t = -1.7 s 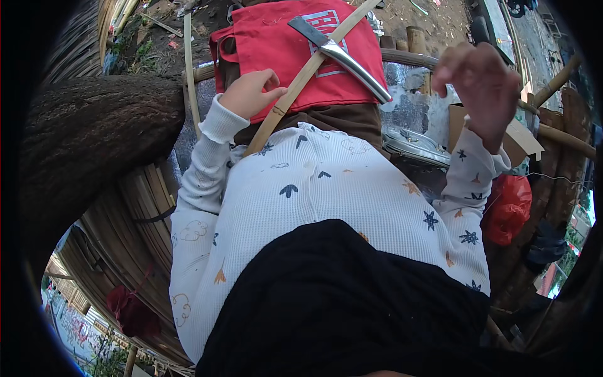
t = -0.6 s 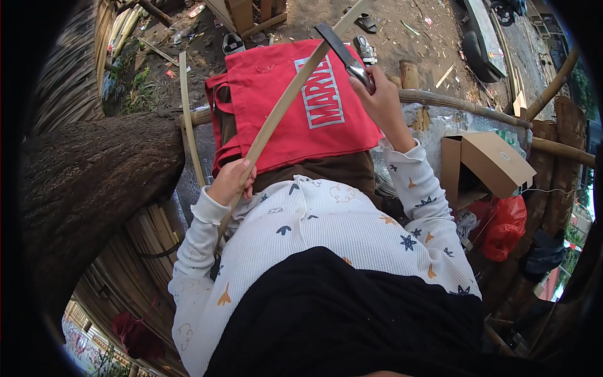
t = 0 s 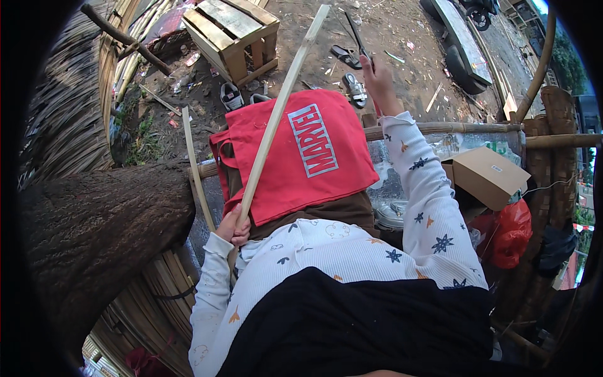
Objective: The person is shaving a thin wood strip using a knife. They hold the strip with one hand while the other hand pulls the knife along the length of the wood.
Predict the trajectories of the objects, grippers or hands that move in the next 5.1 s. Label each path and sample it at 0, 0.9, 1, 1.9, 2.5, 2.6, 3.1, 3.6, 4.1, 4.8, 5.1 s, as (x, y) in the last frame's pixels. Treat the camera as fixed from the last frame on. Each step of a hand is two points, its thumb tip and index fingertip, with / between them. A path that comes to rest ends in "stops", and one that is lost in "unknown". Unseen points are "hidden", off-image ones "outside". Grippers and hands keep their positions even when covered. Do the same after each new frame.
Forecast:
long thin bamboo strip: (261, 160) (262, 156) (262, 155) (260, 153) (263, 150) (260, 152) (280, 172) (308, 159) (307, 157) (309, 153) (308, 150)
metal-handled knife: (364, 53) (339, 37) (331, 38) (328, 46) (345, 31) (351, 32) (346, 115) (349, 132) (348, 129) (344, 127) (344, 116)
right hand: (361, 55)/(367, 64) (335, 36)/(344, 40) (331, 42)/(339, 45) (328, 46)/(340, 46) (342, 32)/(353, 38) (347, 31)/(352, 44) (348, 130)/(358, 125) (354, 136)/(361, 133) (352, 132)/(354, 126) (348, 130)/(351, 126) (347, 119)/(351, 116)

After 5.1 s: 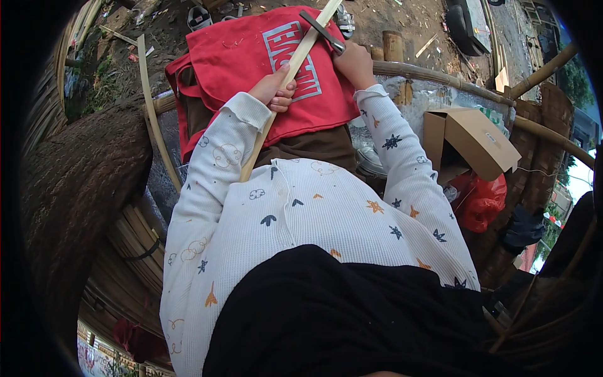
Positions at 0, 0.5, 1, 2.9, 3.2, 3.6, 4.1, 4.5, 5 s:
long thin bamboo strip: (289, 77) (292, 83) (298, 75) (300, 80) (300, 77) (301, 74) (301, 82) (300, 74) (296, 80)
metal-handled knife: (335, 44) (344, 39) (340, 40) (361, 3) (343, 43) (356, 15) outside (341, 38) (328, 77)
left hand: (287, 61)/(287, 84) (288, 67)/(288, 92) (293, 66)/(294, 93) (293, 73)/(296, 101) (293, 71)/(294, 97) (294, 71)/(294, 98) (292, 78)/(293, 105) (292, 68)/(292, 96) (292, 63)/(293, 90)
right hand: (339, 48)/(344, 46) (341, 46)/(347, 47) (344, 42)/(350, 43) (363, 10)/(367, 10) (347, 49)/(352, 48) (360, 21)/(364, 22) (378, 4)/(380, 5) (346, 46)/(352, 46) (332, 83)/(340, 81)

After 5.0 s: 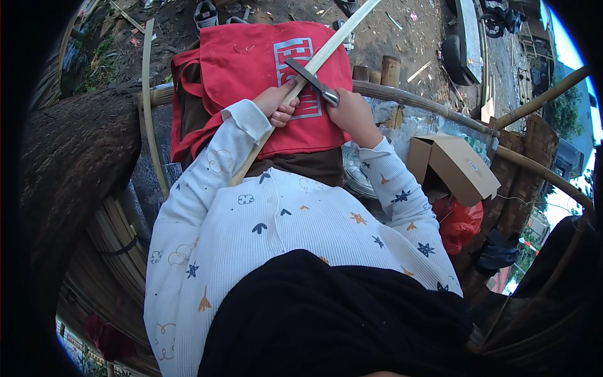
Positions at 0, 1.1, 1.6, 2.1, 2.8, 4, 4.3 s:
long thin bamboo strip: (294, 91) (296, 81) (296, 82) (295, 83) (297, 82) (284, 102) (288, 96)
metal-handled knife: (325, 91) (329, 69) (327, 56) (349, 29) (342, 55) (316, 105) (332, 86)
right hand: (328, 98)/(335, 97) (338, 72)/(341, 71) (339, 61)/(340, 61) (349, 36)/(354, 36) (338, 67)/(351, 71) (313, 117)/(338, 108) (328, 98)/(349, 96)

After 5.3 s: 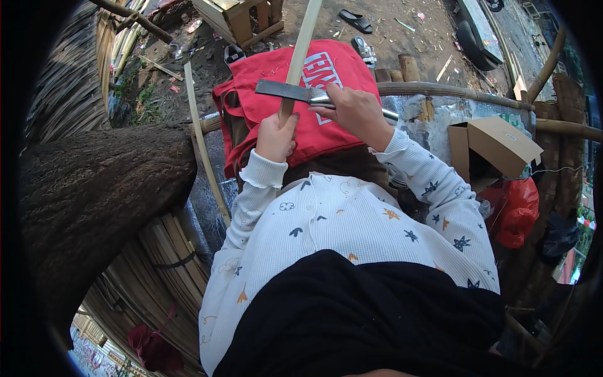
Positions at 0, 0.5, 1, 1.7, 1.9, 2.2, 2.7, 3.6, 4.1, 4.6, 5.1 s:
long thin bamboo strip: (287, 106) (308, 111) (307, 110) (308, 113) (296, 111) (297, 104) (299, 107) stops
metal-handled knife: (316, 97) (353, 43) (362, 50) (373, 35) (321, 102) (337, 85) (332, 82) (344, 74) (365, 39) (367, 39) (356, 46)
left hand: (297, 111)/(290, 123) (315, 121)/(309, 132) (315, 123)/(307, 133) (315, 124)/(304, 135) (302, 116)/(294, 126) (304, 114)/(293, 127) (305, 117)/(293, 128) (309, 124)/(296, 136) (311, 124)/(298, 134) (313, 127)/(300, 136) (311, 121)/(300, 131)
right hand: (315, 109)/(338, 98) (347, 47)/(372, 51) (358, 60)/(377, 56) (368, 40)/(380, 45) (326, 114)/(342, 101) (336, 97)/(353, 85) (331, 97)/(351, 84) (343, 85)/(359, 71) (356, 48)/(374, 45) (362, 47)/(374, 36) (352, 53)/(368, 55)

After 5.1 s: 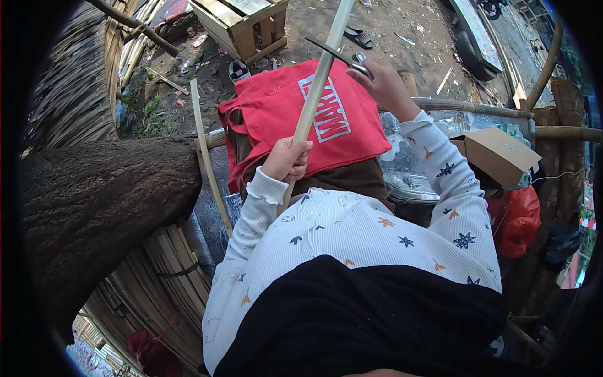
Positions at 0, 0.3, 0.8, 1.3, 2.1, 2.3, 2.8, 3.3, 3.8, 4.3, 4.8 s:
long thin bamboo strip: (303, 126) (298, 130) (294, 127) (312, 138) (311, 138) (303, 133) (303, 133) (306, 138) (305, 138) (294, 135) (325, 126)
metal-handled knife: (353, 65) (322, 119) (325, 90) (370, 30) (362, 61) (336, 106) (333, 95) (348, 60) (349, 65) (319, 124) (354, 103)
left hand: (311, 139)/(300, 149) (306, 137)/(300, 143) (305, 136)/(297, 144) (319, 154)/(311, 159) (318, 150)/(311, 156) (312, 144)/(307, 151) (308, 141)/(304, 153) (311, 147)/(307, 157) (311, 147)/(308, 157) (304, 139)/(296, 147) (326, 126)/(320, 140)
right hand: (350, 72)/(366, 73) (322, 131)/(341, 121) (323, 99)/(342, 91) (361, 34)/(383, 40) (356, 65)/(377, 69) (333, 116)/(352, 111) (331, 104)/(354, 100) (345, 62)/(365, 67) (345, 74)/(366, 72) (322, 136)/(336, 127) (361, 111)/(366, 105)

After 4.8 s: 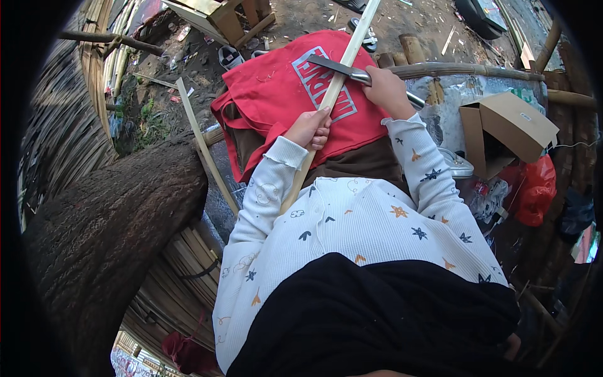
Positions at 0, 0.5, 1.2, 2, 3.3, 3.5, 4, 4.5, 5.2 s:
long thin bamboo strip: (327, 106) (324, 112) (239, 147) (270, 164) (255, 166) (241, 155) (227, 160) (234, 170) (238, 170)
metal-handled knife: (356, 74) (347, 83) (303, 73) (319, 102) (320, 103) (348, 106) (296, 141) (312, 114) (304, 135)
left hand: (329, 105)/(324, 121) (329, 125)/(323, 116) (252, 158)/(263, 148) (164, 229)/(219, 226) (193, 168)/(245, 177) (191, 157)/(238, 164) (169, 178)/(217, 181) (172, 192)/(222, 192) (177, 191)/(227, 195)
right hand: (365, 83)/(370, 76) (352, 91)/(353, 56) (302, 88)/(316, 74) (320, 115)/(328, 106) (303, 118)/(315, 102) (347, 113)/(355, 116) (298, 150)/(316, 147) (306, 122)/(329, 124) (301, 149)/(331, 143)

